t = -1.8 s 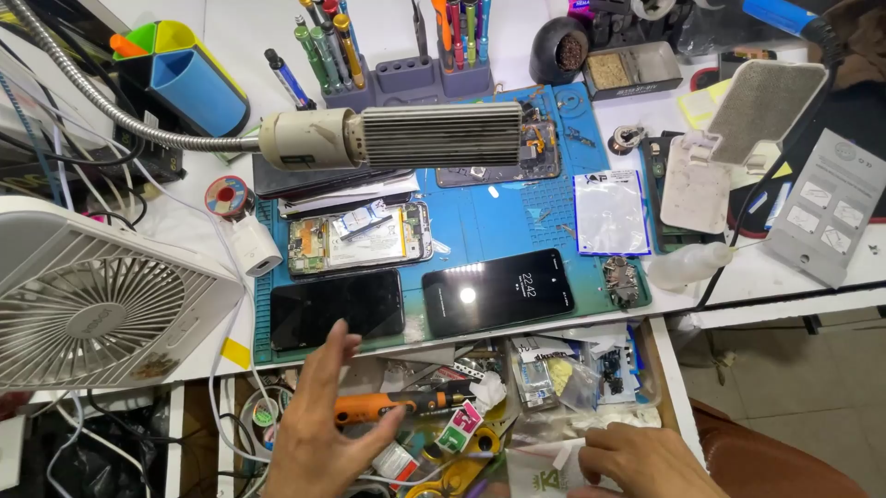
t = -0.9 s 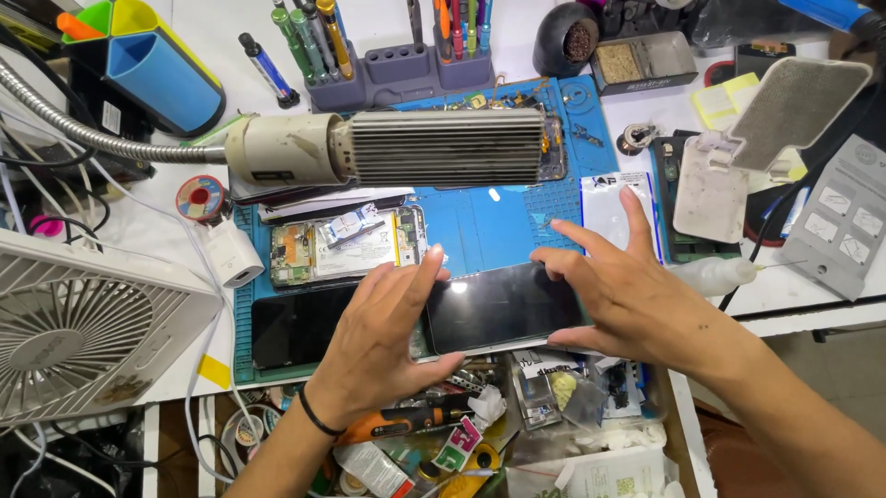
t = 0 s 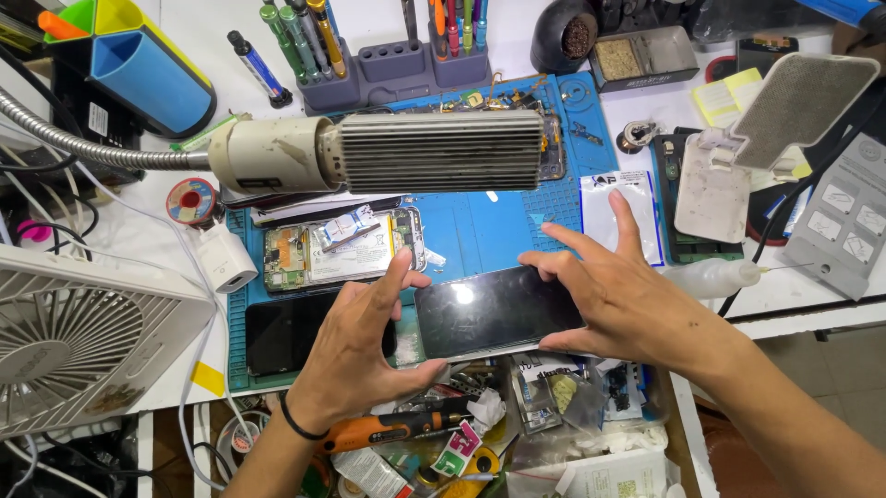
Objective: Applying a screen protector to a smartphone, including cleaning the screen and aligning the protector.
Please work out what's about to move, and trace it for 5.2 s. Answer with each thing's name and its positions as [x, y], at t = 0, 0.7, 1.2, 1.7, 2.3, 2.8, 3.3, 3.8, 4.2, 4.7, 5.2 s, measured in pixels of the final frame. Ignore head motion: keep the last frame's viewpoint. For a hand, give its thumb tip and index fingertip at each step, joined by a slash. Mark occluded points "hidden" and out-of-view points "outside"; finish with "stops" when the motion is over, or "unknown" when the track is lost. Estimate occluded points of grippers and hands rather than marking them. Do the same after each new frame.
right hand: [539, 349]/[541, 270] [649, 376]/[675, 368] [591, 386]/[598, 368] [604, 371]/[604, 355] [605, 372]/[605, 353] [607, 371]/[607, 353] [618, 372]/[621, 357] [519, 360]/[501, 285] [519, 352]/[493, 294] [520, 348]/[494, 295] [593, 342]/[595, 309]

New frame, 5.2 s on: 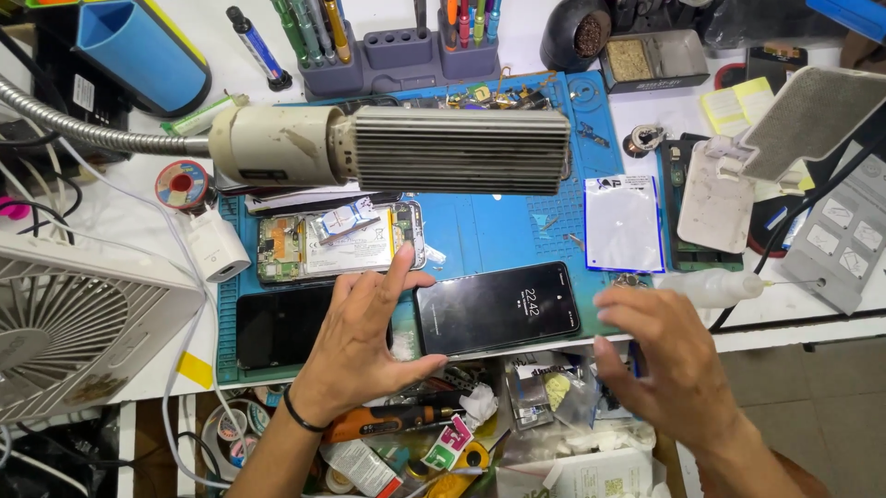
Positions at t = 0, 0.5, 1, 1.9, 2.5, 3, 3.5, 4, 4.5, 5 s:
left hand: [445, 361]/[404, 251] [444, 360]/[404, 250] [445, 356]/[402, 248] [445, 363]/[417, 278] [443, 366]/[412, 285] [444, 362]/[420, 283] [447, 354]/[407, 248] stops
right hand: [595, 349]/[600, 317] [577, 365]/[569, 329] [575, 372]/[572, 349] [588, 376]/[587, 364] [593, 378]/[596, 332] [589, 380]/[589, 327] [589, 382]/[589, 325] [589, 382]/[589, 324] [589, 385]/[589, 321] [578, 349]/[572, 318]

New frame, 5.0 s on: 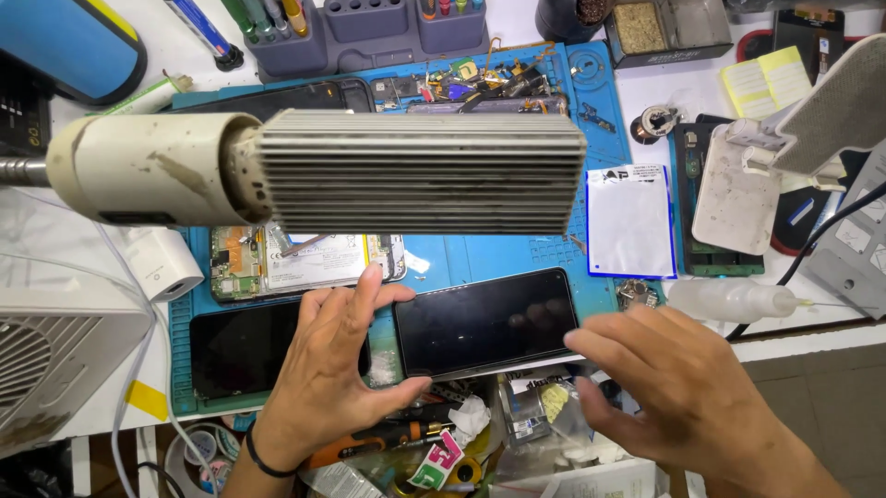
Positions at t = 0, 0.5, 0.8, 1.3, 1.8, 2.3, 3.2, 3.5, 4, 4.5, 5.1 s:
left hand: [428, 379]/[374, 271] [427, 382]/[373, 274] [428, 381]/[374, 272] [428, 383]/[375, 274] [427, 382]/[373, 273] [428, 382]/[372, 273] [409, 396]/[366, 291] [406, 393]/[369, 308] [420, 392]/[382, 307] [427, 388]/[396, 303] [429, 384]/[406, 295]
right hand: [579, 376]/[572, 343] [526, 363]/[508, 309] [525, 360]/[509, 311] [516, 362]/[507, 310] [579, 408]/[584, 405] [575, 397]/[577, 372] [580, 396]/[577, 376] stops

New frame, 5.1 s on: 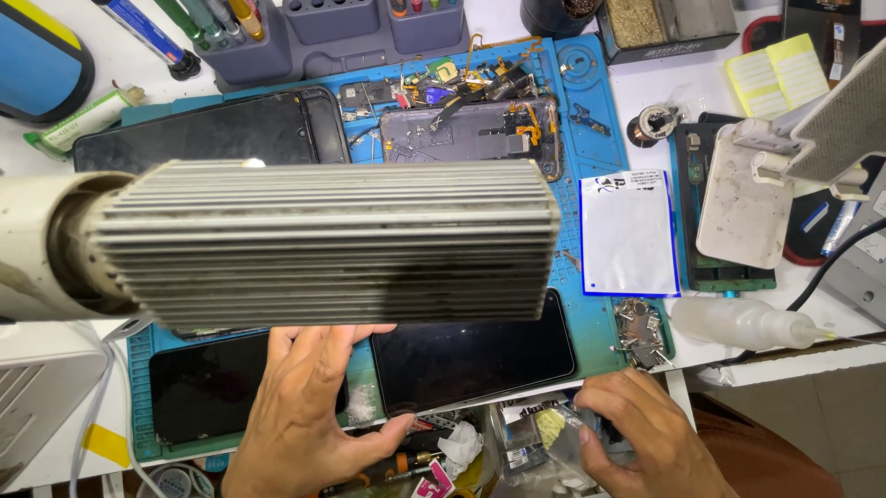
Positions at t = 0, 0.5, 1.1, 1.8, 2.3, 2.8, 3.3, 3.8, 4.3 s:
left hand: [414, 418]/[385, 324] [414, 411]/[349, 313] [416, 419]/[378, 320] [415, 415]/[347, 315] [415, 416]/[369, 325] [412, 409]/[367, 318] [408, 414]/[345, 306] [406, 413]/[339, 308] [406, 419]/[337, 312]
right hand: [581, 427]/[575, 404] [580, 430]/[575, 393] [570, 424]/[556, 356] [575, 421]/[556, 352] [584, 418]/[557, 356] [593, 408]/[562, 355] [587, 414]/[560, 356] [589, 420]/[552, 352] [503, 395]/[494, 341]

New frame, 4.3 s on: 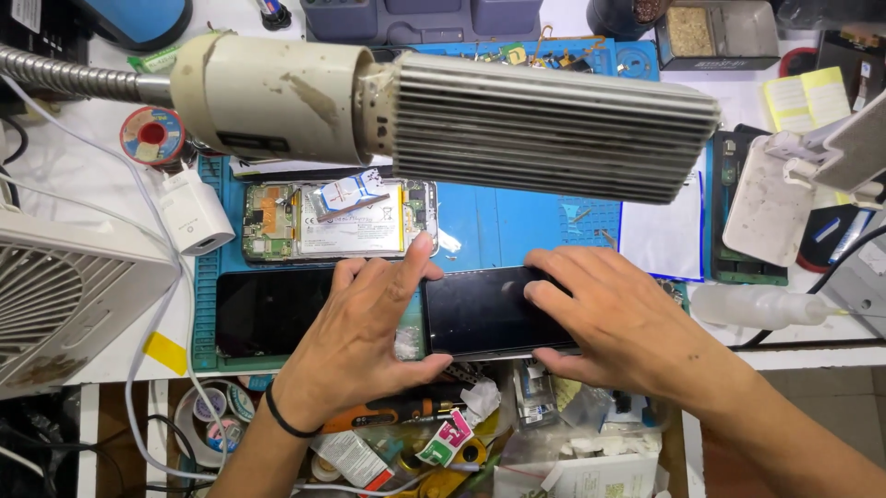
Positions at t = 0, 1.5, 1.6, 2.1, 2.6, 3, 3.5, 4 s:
right hand: [537, 352]/[538, 300] [555, 346]/[534, 295] [560, 349]/[531, 296] [553, 350]/[530, 291] [569, 345]/[535, 296] [563, 350]/[537, 297] [569, 346]/[570, 292] [636, 358]/[640, 348]

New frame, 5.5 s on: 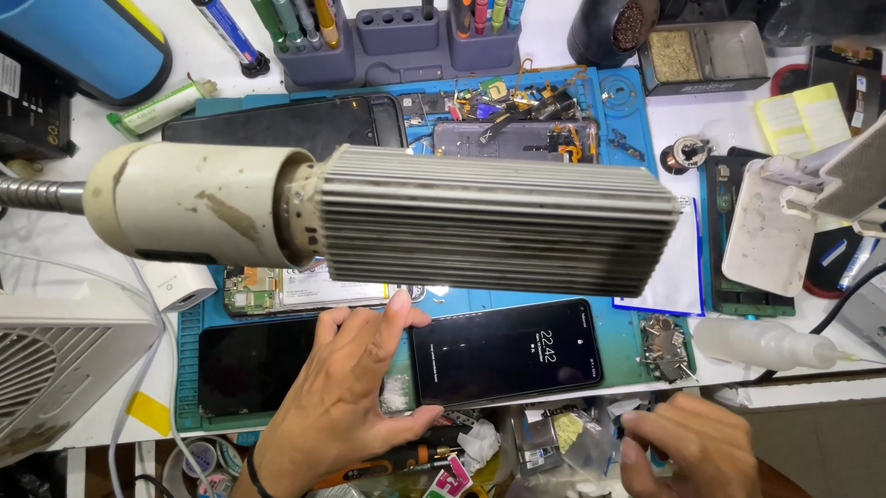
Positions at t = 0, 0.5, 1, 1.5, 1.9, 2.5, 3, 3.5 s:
left hand: [441, 409]/[403, 293] [442, 409]/[401, 296] [442, 407]/[401, 298] [441, 408]/[399, 299] [440, 404]/[401, 328] [441, 401]/[391, 363] [438, 399]/[388, 354] [447, 411]/[392, 352]
right hand: [621, 433]/[625, 415] [610, 423]/[597, 410] [554, 424]/[566, 360] [552, 401]/[540, 297] [551, 400]/[552, 312] [552, 398]/[573, 341] stops

